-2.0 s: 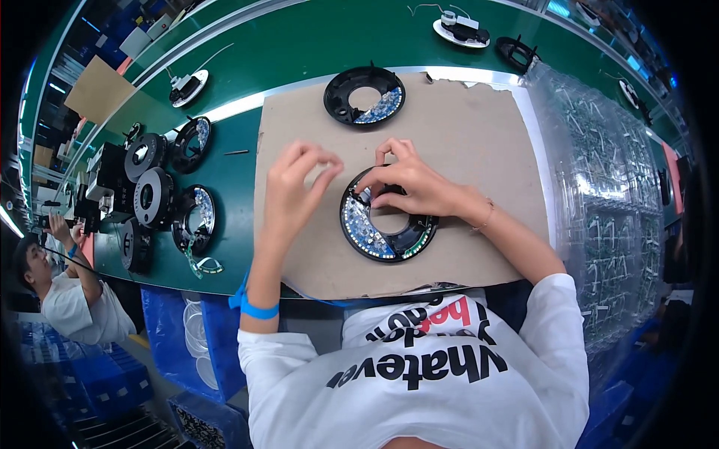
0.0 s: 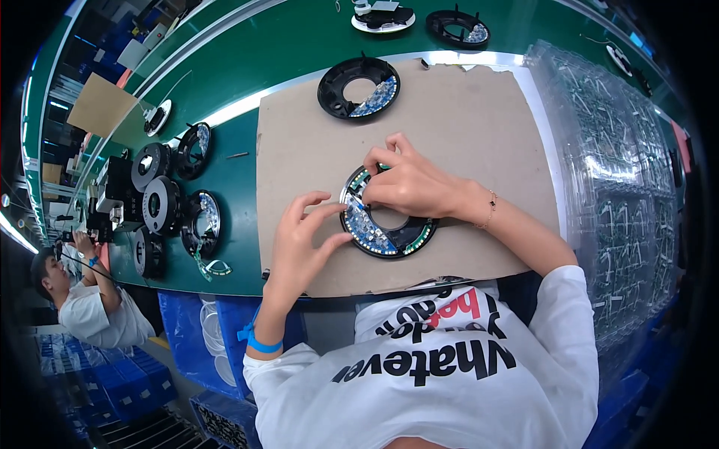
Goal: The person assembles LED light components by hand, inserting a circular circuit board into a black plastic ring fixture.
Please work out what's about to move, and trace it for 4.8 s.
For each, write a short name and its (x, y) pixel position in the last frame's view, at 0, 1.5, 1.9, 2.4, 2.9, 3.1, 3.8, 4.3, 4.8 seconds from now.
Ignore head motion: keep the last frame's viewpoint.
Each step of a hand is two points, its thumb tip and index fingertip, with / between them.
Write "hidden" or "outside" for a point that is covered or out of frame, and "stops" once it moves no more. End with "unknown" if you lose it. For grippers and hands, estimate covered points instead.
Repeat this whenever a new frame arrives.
black ring fixture with green LED boards: (389, 211) (390, 212) (393, 208) (423, 88) (459, 25) (438, 20) stops
black ring fixture with blue circuit board: (461, 29) (461, 29) (461, 29) (461, 29) (461, 29) (461, 29) (418, 74) (463, 179) (445, 179)
left hand: (349, 234)/(342, 208) (357, 252)/(361, 211) (356, 248)/(363, 203) (306, 131)/(306, 114) (328, 144)/(329, 118) (335, 146)/(338, 119) (340, 161)/(327, 119) (406, 219)/(424, 185) (393, 204)/(412, 179)
right hand: (379, 202)/(380, 200) (374, 208)/(380, 207) (378, 195)/(376, 195) (438, 58)/(434, 54) (482, 34)/(483, 30) (445, 23)/(430, 3) (457, 117)/(442, 92) (599, 115)/(596, 91) (646, 155)/(647, 153)

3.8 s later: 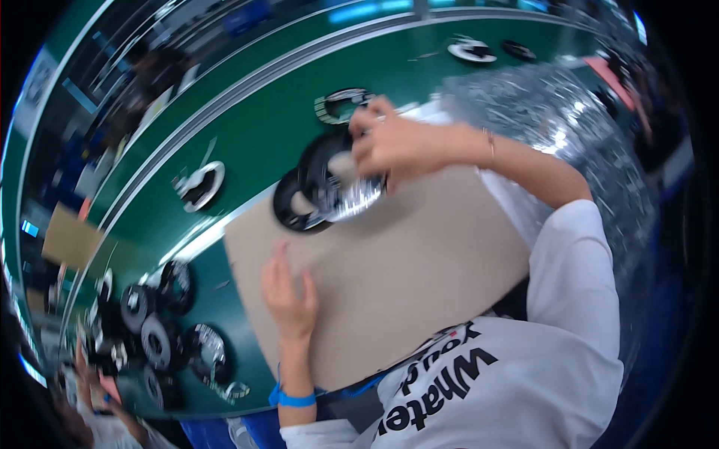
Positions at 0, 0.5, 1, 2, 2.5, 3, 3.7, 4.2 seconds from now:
black ring fixture with blue circuit board: (343, 176) (415, 249) (401, 254) (414, 256) stops
curved green LED boards with ribbon cable: hidden hidden (575, 98) (438, 234) (408, 236) (416, 278) (376, 239) (379, 238)
left hand: (306, 272)/(281, 242) (382, 299)/(385, 266) (365, 292)/(373, 265) (417, 242)/(430, 217) (392, 254)/(374, 210) (429, 285)/(431, 235) (357, 264)/(353, 253) (359, 270)/(347, 245)
right hand: (392, 193)/(371, 176) (520, 111)/(509, 90) (577, 111)/(577, 108) (430, 229)/(422, 209) (431, 206)/(407, 200) (435, 236)/(404, 250) (406, 202)/(400, 200) (407, 207)/(398, 203)

